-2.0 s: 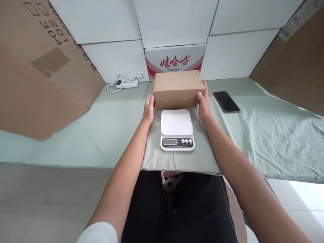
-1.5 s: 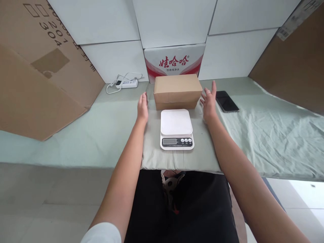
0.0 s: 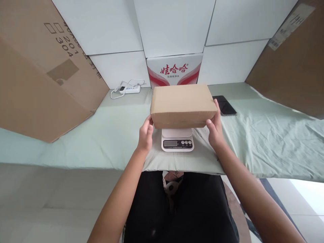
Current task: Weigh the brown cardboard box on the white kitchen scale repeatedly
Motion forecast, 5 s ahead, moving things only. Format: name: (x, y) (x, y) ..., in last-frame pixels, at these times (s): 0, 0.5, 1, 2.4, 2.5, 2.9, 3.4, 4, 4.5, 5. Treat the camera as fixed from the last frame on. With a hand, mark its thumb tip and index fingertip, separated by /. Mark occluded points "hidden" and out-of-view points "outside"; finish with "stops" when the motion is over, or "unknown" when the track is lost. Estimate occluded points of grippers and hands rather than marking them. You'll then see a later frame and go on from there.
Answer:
brown cardboard box: (182, 106) (181, 110) (182, 110) (177, 97) (177, 97) (177, 97) (177, 97) (180, 99) (181, 110) (182, 110)
left hand: (150, 123)/(157, 112) (149, 129)/(156, 117) (144, 127)/(149, 114) (153, 101)/(158, 102) unknown
right hand: (205, 120)/(211, 98) (206, 124)/(210, 103) (212, 121)/(213, 103) (195, 99)/(196, 90) (199, 98)/(201, 89) (205, 96)/(209, 89) (195, 100)/(196, 91) (200, 113)/(206, 93) (204, 125)/(209, 105) (207, 123)/(209, 106)

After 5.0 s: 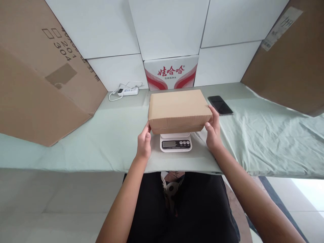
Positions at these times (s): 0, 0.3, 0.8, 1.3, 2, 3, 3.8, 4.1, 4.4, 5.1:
brown cardboard box: (179, 111) (179, 112) (179, 112) (179, 112) (179, 112) (179, 112) (179, 112) (179, 112) (179, 112) (175, 90)
left hand: (147, 131)/(153, 119) (147, 131)/(153, 119) (137, 126)/(145, 122) (134, 126)/(140, 133) (129, 125)/(132, 136) (122, 128)/(124, 140) (162, 148)/(164, 164) (153, 151)/(158, 169) (133, 133)/(142, 136) (144, 99)/(150, 92)
right hand: (204, 123)/(206, 106) (205, 124)/(206, 107) (213, 120)/(215, 105) (215, 117)/(216, 105) (215, 116)/(215, 105) (216, 112)/(216, 122) (156, 226)/(157, 197) (150, 234)/(152, 201) (209, 160)/(206, 167) (195, 99)/(200, 83)

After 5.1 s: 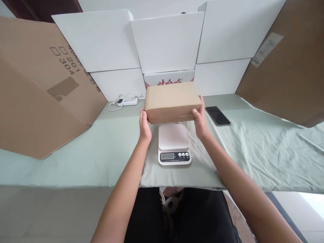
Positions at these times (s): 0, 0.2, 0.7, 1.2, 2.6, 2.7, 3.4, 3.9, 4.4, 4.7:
brown cardboard box: (173, 103) (172, 105) (173, 110) (173, 110) (178, 125) (177, 125) (177, 125) (177, 102) (173, 110) (173, 110)
left hand: (142, 111)/(149, 104) (148, 112)/(152, 106) (143, 112)/(144, 109) (144, 114)/(149, 111) (148, 142)/(154, 130) (148, 142)/(153, 129) (146, 141)/(152, 129) (147, 112)/(154, 110) (150, 114)/(155, 116) (150, 113)/(155, 116)

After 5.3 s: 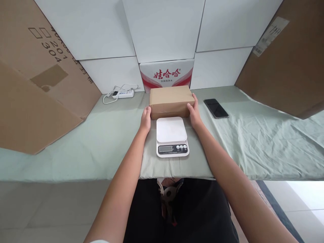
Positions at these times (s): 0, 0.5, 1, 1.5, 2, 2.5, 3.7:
brown cardboard box: (171, 102) (172, 101) (170, 95) (174, 116) (173, 118) (174, 102) (170, 103)
left hand: (149, 105)/(153, 107) (145, 105)/(150, 105) (144, 106)/(151, 104) (140, 134)/(145, 126) (141, 132)/(147, 125) (137, 119)/(146, 112) unknown
right hand: (187, 102)/(191, 92) (188, 103)/(193, 92) (188, 106)/(196, 88) (198, 132)/(204, 110) (197, 130)/(201, 109) (202, 115)/(205, 93) (188, 103)/(190, 92)

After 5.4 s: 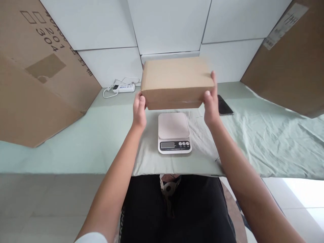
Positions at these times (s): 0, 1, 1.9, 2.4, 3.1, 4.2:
brown cardboard box: (177, 83) (173, 97) (179, 112) (173, 90) (170, 97) (179, 109)
right hand: (206, 93)/(209, 71) (190, 100)/(194, 87) (204, 126)/(209, 103) (205, 109)/(208, 82) (188, 101)/(189, 88) (204, 126)/(209, 99)

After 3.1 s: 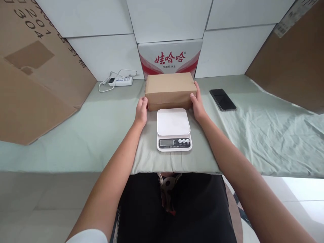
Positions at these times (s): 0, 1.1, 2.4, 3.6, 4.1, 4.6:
brown cardboard box: (171, 91) (179, 104) (174, 87) (174, 91) stops
left hand: (145, 96)/(149, 97) (140, 127)/(148, 112) (145, 95)/(149, 94) (144, 96)/(146, 94) (147, 96)/(153, 98) (147, 96)/(152, 98)
right hand: (190, 95)/(191, 80) (207, 122)/(213, 92) (196, 94)/(198, 77) (194, 92)/(200, 81) (192, 94)/(193, 83) (192, 94)/(192, 84)

